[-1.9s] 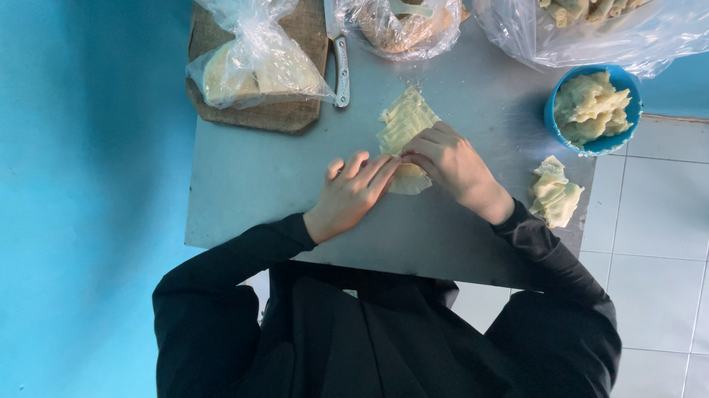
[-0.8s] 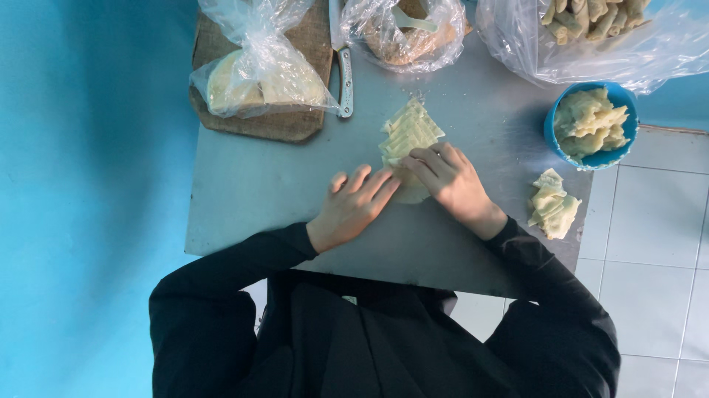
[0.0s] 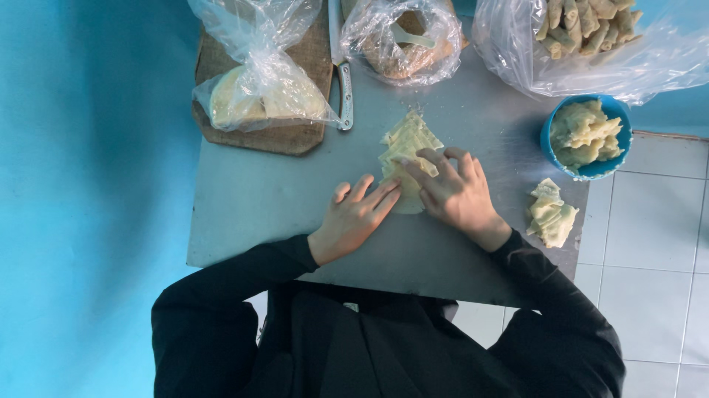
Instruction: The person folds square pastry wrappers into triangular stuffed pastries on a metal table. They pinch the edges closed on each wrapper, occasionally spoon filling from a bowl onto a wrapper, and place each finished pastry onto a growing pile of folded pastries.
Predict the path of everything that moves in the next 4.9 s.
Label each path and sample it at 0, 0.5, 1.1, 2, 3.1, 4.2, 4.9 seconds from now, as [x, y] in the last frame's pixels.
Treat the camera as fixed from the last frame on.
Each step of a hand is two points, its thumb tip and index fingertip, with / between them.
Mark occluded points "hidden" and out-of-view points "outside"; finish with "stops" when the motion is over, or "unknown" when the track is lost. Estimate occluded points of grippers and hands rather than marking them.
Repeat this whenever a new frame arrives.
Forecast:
small rolled pastry: [419, 165] [417, 151] [570, 24] hidden hidden hidden hidden
left hand: [377, 205]/[394, 187] [389, 208]/[390, 194] [370, 198]/[383, 168] [352, 188]/[366, 176] [350, 202]/[367, 188] [353, 203]/[370, 188] [372, 204]/[391, 192]
right hand: [429, 181]/[405, 157] [413, 160]/[413, 142] [539, 22]/[539, 4] [494, 42]/[506, 25] [478, 187]/[463, 154] [485, 180]/[492, 154] [548, 185]/[564, 170]

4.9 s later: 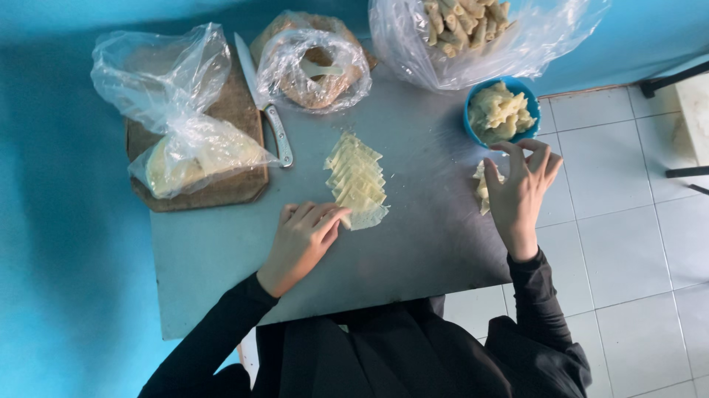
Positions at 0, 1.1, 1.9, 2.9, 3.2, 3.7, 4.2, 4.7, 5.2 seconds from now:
thin pale yellow pastry wrapper: [366, 214] [366, 214] [366, 214] [366, 214] [367, 197] [367, 200] [372, 212] [378, 215] [376, 217]
pale green plastic spoon: [321, 70] [321, 70] [321, 70] [321, 70] [323, 50] [352, 48] [395, 188] [386, 213] [384, 213]
left hand: [335, 225]/[347, 209] [322, 219]/[334, 210] [320, 216]/[330, 207] [319, 200]/[329, 190] [321, 202]/[329, 192] [323, 204]/[329, 196] [344, 232]/[343, 226] [353, 239]/[347, 234] [350, 240]/[346, 234]
right hand: [485, 165]/[493, 148] [398, 190]/[356, 179] [390, 193]/[350, 180] [324, 47]/[313, 21] [316, 32]/[306, 24] [374, 33]/[366, 27] [428, 191]/[418, 186] [429, 240]/[420, 233] [426, 239]/[419, 235]

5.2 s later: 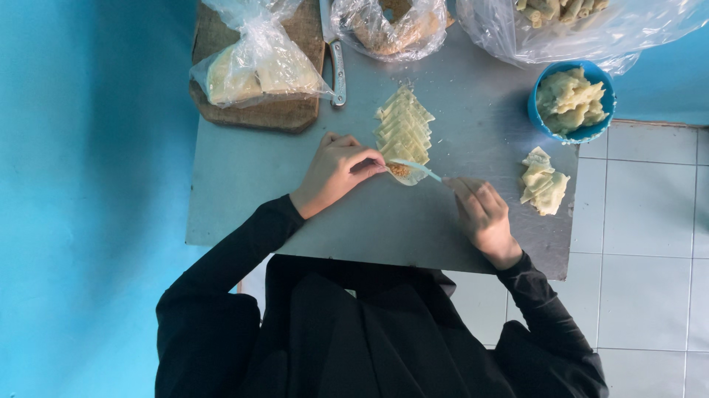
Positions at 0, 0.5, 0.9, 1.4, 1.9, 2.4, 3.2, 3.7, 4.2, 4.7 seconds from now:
pale green plastic spoon: [417, 167] [415, 166] [413, 168] [446, 47] [389, 6] stops
left hand: [382, 170]/[379, 163] [381, 166]/[379, 159] [378, 165]/[377, 158] [376, 168]/[378, 160] [378, 167]/[381, 158] [389, 164]/[389, 155] [373, 166]/[387, 153] [376, 164]/[385, 151] [372, 162]/[389, 147] [371, 161]/[390, 147]
right hand: [457, 191]/[451, 181] [458, 192]/[450, 178] [450, 193]/[441, 181] [481, 90]/[477, 70] [425, 98]/[425, 73] [428, 175]/[427, 163] [406, 160]/[399, 137] [419, 168]/[401, 147] stops

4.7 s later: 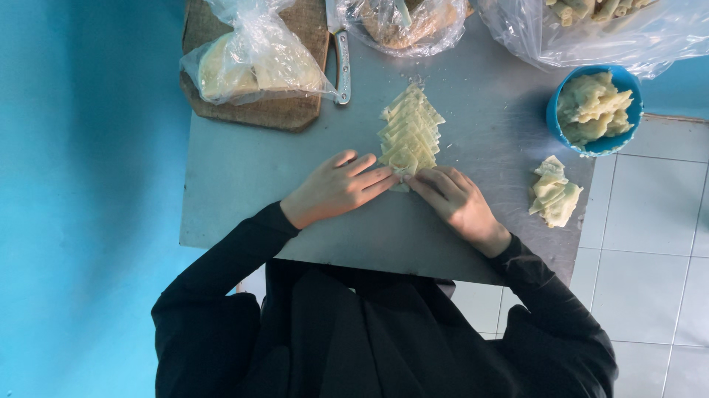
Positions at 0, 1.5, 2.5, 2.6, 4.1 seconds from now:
thin pale yellow pastry wrapper: [402, 178] [409, 176] [406, 178] [407, 177] [411, 163]
left hand: [373, 187]/[394, 174] [398, 181]/[399, 164] [396, 185]/[391, 177] [396, 183]/[390, 175] [397, 168]/[393, 158]
right hand: [429, 197]/[409, 174] [421, 180]/[426, 173] [419, 184]/[416, 173] [421, 180]/[419, 172] [420, 169]/[415, 153]

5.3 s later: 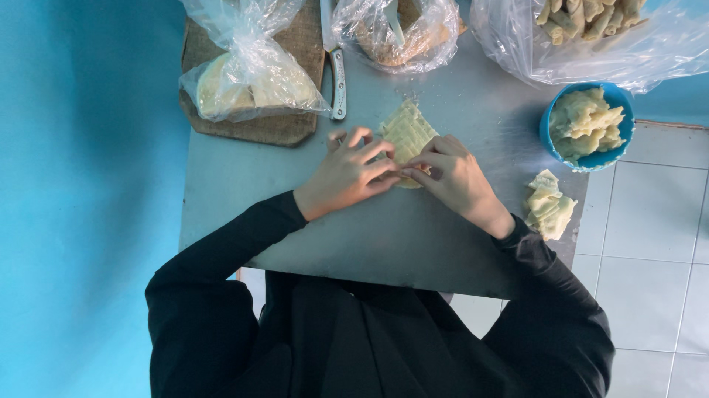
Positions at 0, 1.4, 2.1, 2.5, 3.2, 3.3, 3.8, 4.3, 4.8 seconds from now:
thin pale yellow pastry wrapper: [402, 169] [403, 155] [405, 125] [445, 102] hidden hidden hidden hidden hidden
left hand: [394, 183]/[391, 171] [391, 163]/[392, 151] [378, 173]/[374, 161] [374, 162]/[374, 149] [369, 157]/[386, 140] [368, 157]/[387, 142] [368, 167]/[382, 158] [365, 182]/[376, 175] [364, 183]/[369, 174]
right hand: [408, 175]/[409, 165] [414, 165]/[406, 152] [414, 138]/[416, 120] [455, 102]/[456, 91] [590, 40]/[609, 25] [555, 94]/[576, 77] [546, 156]/[560, 142] [462, 185]/[447, 150] [427, 179]/[396, 149]

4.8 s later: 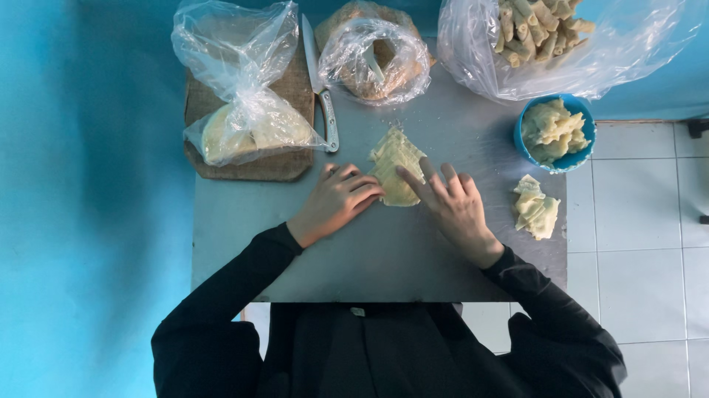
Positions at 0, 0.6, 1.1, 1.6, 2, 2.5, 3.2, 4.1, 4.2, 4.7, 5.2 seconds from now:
pale green plastic spoon: [373, 63] [373, 63] [369, 41] [375, 42] [383, 48] [406, 60] [429, 197] [430, 208] [430, 206] [445, 189] [398, 72]
thin pale yellow pastry wrapper: [400, 192] [400, 192] [400, 192] [400, 192] [400, 192] [400, 192] [407, 205] [408, 213] [409, 213] [407, 211] [406, 205]
left hand: [375, 202]/[379, 192] [374, 195]/[377, 186] [371, 179]/[375, 169] [368, 180]/[374, 170] [368, 187]/[374, 177] [374, 202]/[376, 193] [385, 213]/[384, 207] [386, 221]/[385, 215] [386, 222]/[385, 215] [382, 217]/[385, 210] [381, 211]/[383, 204]
right hand: [430, 192]/[401, 168] [403, 87]/[409, 65] [375, 50]/[378, 24] [382, 40]/[378, 31] [397, 42]/[396, 34] [436, 65]/[431, 58] [463, 215]/[460, 205] [463, 237]/[461, 228] [467, 228]/[461, 219] [484, 206]/[473, 198] [418, 83]/[418, 68]

